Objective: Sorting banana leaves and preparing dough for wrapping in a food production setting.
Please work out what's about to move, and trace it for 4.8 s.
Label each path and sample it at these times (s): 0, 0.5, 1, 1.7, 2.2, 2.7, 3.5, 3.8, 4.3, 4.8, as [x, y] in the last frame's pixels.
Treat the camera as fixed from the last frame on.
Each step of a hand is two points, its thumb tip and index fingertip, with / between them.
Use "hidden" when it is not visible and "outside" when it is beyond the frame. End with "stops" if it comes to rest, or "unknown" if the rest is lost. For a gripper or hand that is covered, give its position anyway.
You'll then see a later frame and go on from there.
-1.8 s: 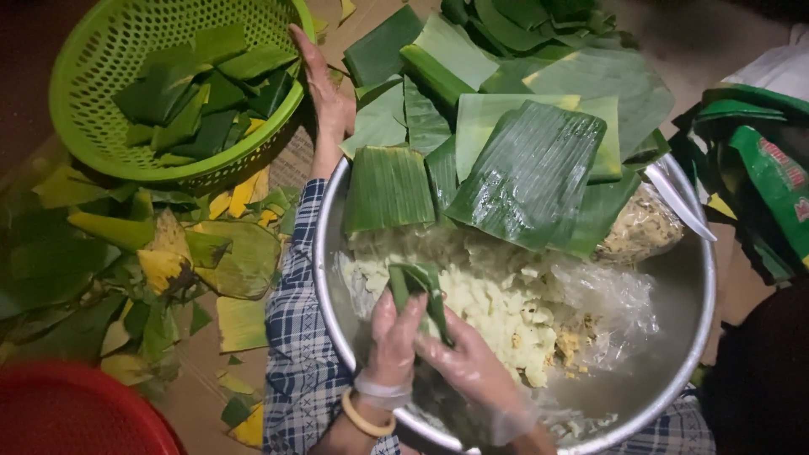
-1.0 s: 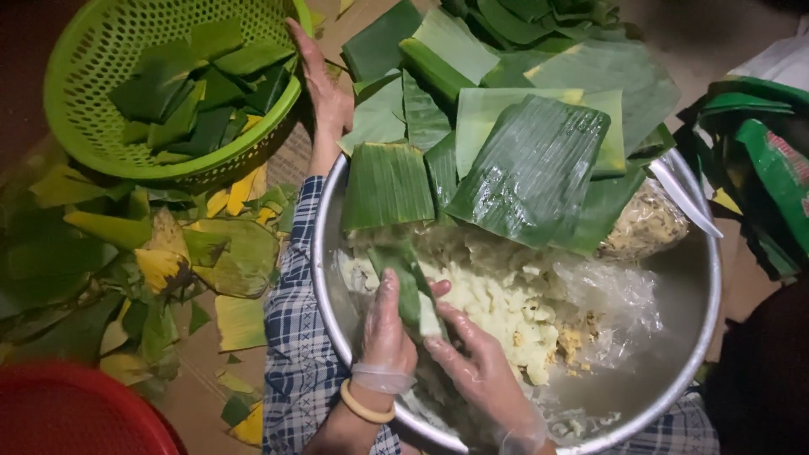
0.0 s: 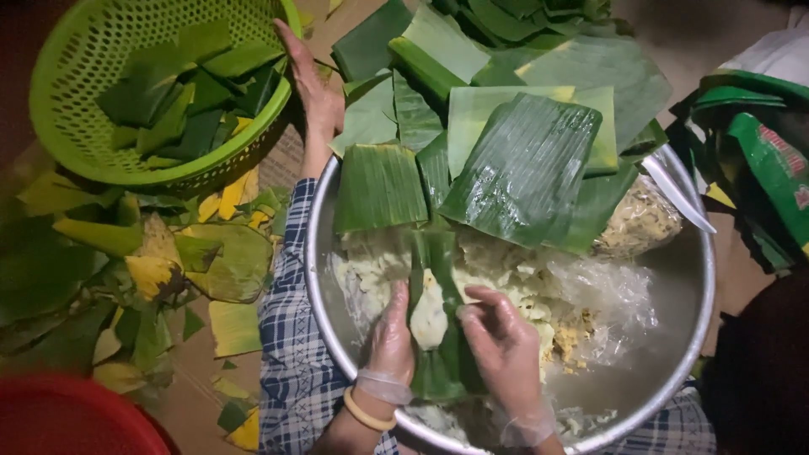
banana leaf parcel with dough: [435, 316] [442, 322] [440, 334] [426, 282] [403, 286] [403, 273] [371, 302] [343, 302] hidden hidden
left hand: [398, 288]/[423, 281] [418, 313]/[421, 286] [422, 322]/[427, 287] [397, 291]/[405, 276] [404, 285]/[411, 276] [404, 278]/[410, 288] [368, 283]/[399, 304] [347, 288]/[368, 312] [300, 44]/[279, 15] [459, 225]/[471, 208]
right hand: [461, 324]/[464, 296] [451, 337]/[451, 280] [439, 324]/[438, 309] [414, 337]/[415, 291] [421, 337]/[431, 299] [420, 319]/[420, 287] [395, 334]/[397, 299] [383, 339]/[389, 308] [508, 255]/[513, 231] [529, 241]/[535, 222]

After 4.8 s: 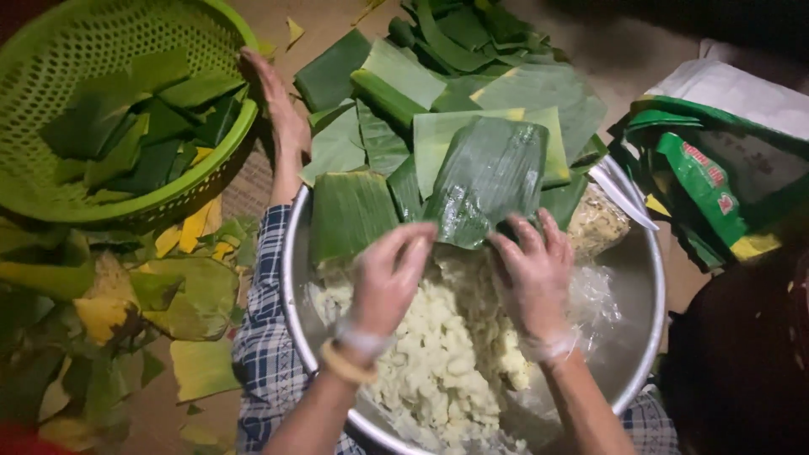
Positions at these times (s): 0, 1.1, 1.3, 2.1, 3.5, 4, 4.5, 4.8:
glossy banana leaf wrapper: [488, 181] [470, 176] stops
lump of pale dough: hidden hidden [454, 322] [399, 316] [397, 312] [401, 317] [405, 323] [413, 325]
left hand: [421, 245]/[431, 228] [415, 322]/[424, 303] [418, 296]/[449, 285] [399, 307]/[392, 284] [396, 290]/[416, 275] [399, 296]/[392, 274] [391, 290]/[427, 282] [394, 289]/[423, 285]
right hand: [489, 255]/[492, 237] [435, 373]/[427, 380] [447, 316]/[442, 321] [431, 392]/[424, 396] [406, 317]/[406, 295] [412, 404]/[407, 398] [404, 325]/[403, 298] [427, 333]/[422, 300]

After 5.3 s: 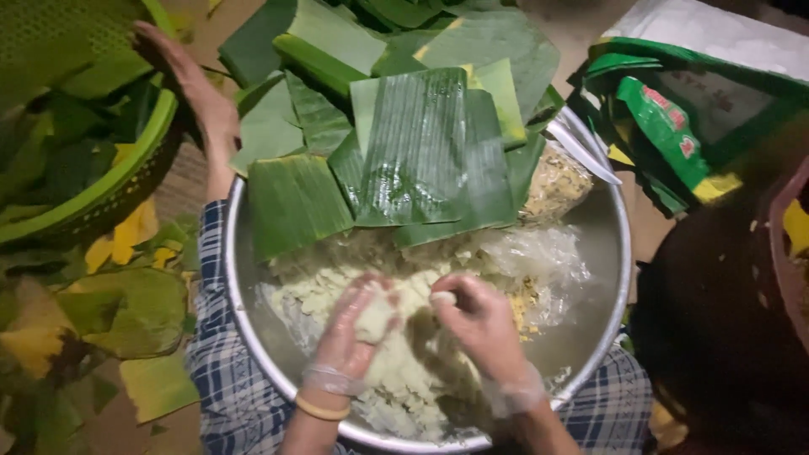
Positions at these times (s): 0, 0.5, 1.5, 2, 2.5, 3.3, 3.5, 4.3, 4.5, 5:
lump of pale dough: [374, 316] [362, 319] [387, 312] [375, 307] [376, 305] [379, 310] [378, 307] [378, 289] [371, 302] [401, 307]
clear plastic bag of yellow filling: [533, 270] [536, 261] [540, 263] [547, 270] [556, 270] [547, 274] [552, 274] [527, 275] stops
left hand: [369, 294]/[370, 274] [352, 287]/[356, 273] [371, 291]/[390, 269] [358, 282]/[379, 268] [361, 283]/[379, 267] [363, 285]/[379, 269] [361, 282]/[379, 268] [366, 288]/[380, 268] [374, 298]/[375, 265] [368, 283]/[384, 248]
right hand: [426, 311]/[421, 303] [530, 292]/[527, 285] [566, 283]/[560, 266] [520, 313]/[511, 301] [470, 322]/[460, 303] [554, 282]/[543, 273] [575, 297]/[563, 276] [375, 317]/[366, 307] [382, 312]/[371, 297] [419, 310]/[415, 261]

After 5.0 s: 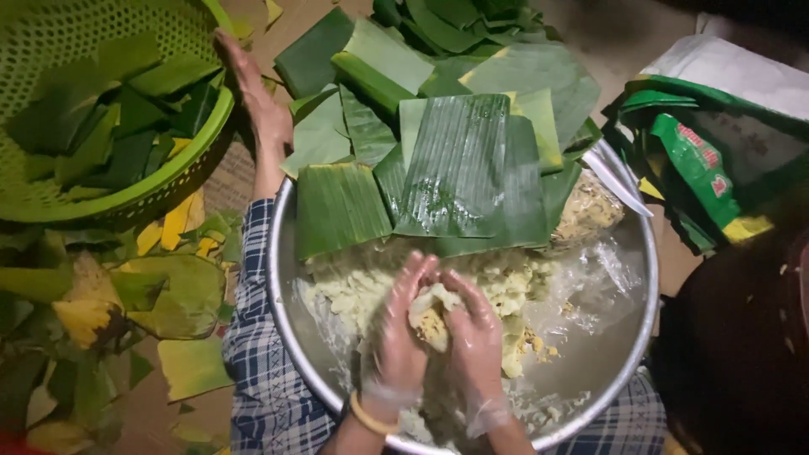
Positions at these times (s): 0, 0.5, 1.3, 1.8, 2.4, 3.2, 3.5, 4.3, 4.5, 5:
glossy banana leaf wrapper: [454, 166] [454, 166] [454, 166] [454, 166] [454, 166] [455, 166] [452, 168] [405, 238] [379, 285] [385, 297]
lump of pale dough: [432, 315] [429, 308] [414, 303] [413, 319] [444, 261] [479, 194] [476, 198] [389, 272] [379, 300] [379, 317]
left hand: [404, 288]/[422, 256] [422, 292]/[426, 279] [406, 283]/[407, 269] [407, 292]/[431, 261] [388, 281]/[405, 258] [260, 140]/[253, 123] [369, 139]/[373, 122] [363, 265]/[386, 240] [337, 284]/[363, 269] [364, 311]/[356, 280]
right hand: [448, 320]/[447, 272] [429, 339]/[427, 322] [427, 313]/[422, 301] [407, 324]/[407, 284] [449, 339]/[450, 300] [493, 174]/[493, 165] [489, 175]/[488, 166] [395, 279]/[395, 239] [387, 310]/[387, 261] [392, 335]/[381, 286]

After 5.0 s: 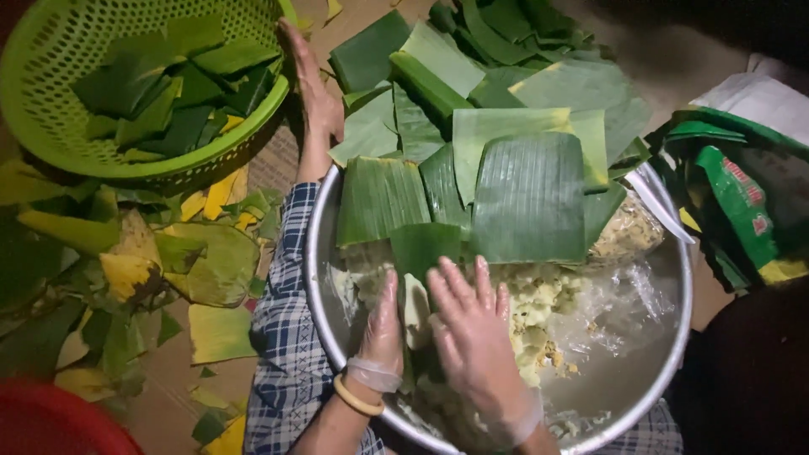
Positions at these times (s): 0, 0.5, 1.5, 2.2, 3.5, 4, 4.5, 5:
glossy banana leaf wrapper: [425, 291] [411, 290] [423, 304] [390, 318] [327, 358] [425, 349] [424, 355] [419, 336]
lump of pale dough: [415, 310] [394, 288] hidden hidden hidden hidden hidden hidden
left hand: [401, 302]/[396, 271] [405, 286]/[379, 297] [411, 283]/[432, 276] [382, 292]/[400, 323] [313, 331]/[335, 317] [414, 307]/[428, 309] [424, 316]/[431, 310] [416, 315]/[431, 307]
right hand: [430, 328]/[425, 279] [416, 344]/[427, 321] [433, 319]/[411, 308] [411, 359]/[412, 323] [374, 394]/[374, 333] [705, 440]/[696, 424] outside outside/[681, 452]

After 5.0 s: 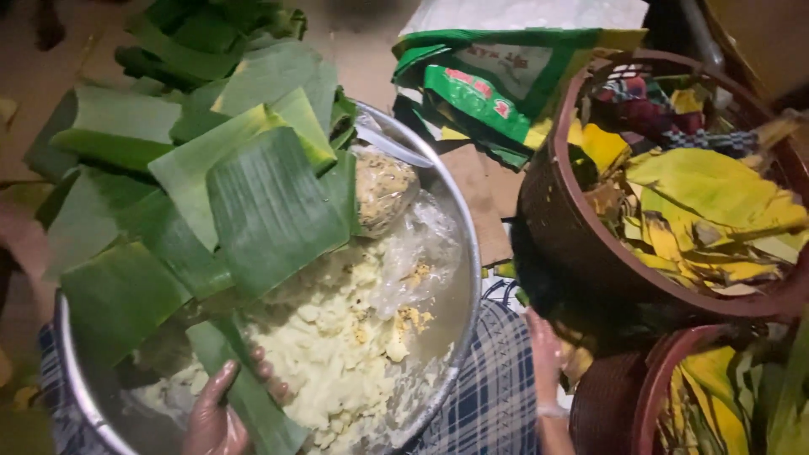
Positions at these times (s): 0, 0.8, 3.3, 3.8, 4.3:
glossy banana leaf wrapper: [248, 385] [238, 396] [247, 421] [358, 419] [298, 444]
left hand: [231, 370]/[251, 349] [223, 377]/[238, 346] [157, 322]/[148, 334] [399, 436]/[396, 450] [280, 384]/[285, 395]
right hand: [514, 342]/[526, 310] [526, 321]/[538, 324] unknown

